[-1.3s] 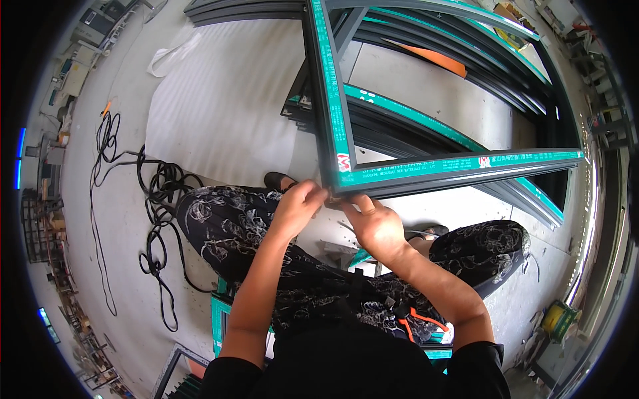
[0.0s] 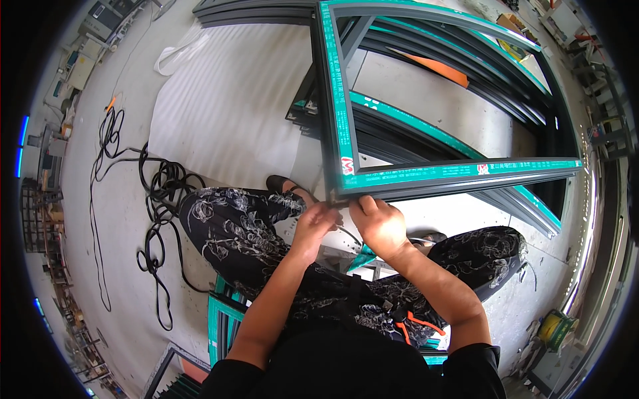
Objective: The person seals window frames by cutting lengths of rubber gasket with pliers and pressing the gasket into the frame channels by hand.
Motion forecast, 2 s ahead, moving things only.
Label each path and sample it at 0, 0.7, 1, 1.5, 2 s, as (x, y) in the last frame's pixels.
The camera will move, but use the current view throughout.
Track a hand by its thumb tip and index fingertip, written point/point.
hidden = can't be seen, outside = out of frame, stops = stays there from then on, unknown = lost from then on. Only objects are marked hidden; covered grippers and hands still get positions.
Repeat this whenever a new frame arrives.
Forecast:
black rubber gasket strip: (348, 233) (349, 235) (352, 236) (432, 207) (459, 195)
left hand: (333, 208)/(336, 214) (339, 204)/(339, 210) (345, 208)/(347, 202) (337, 205)/(337, 205) (343, 202)/(348, 201)
right hand: (361, 216)/(357, 209) (361, 217)/(358, 211) (360, 217)/(355, 205) (516, 209)/(512, 199) (529, 202)/(532, 195)

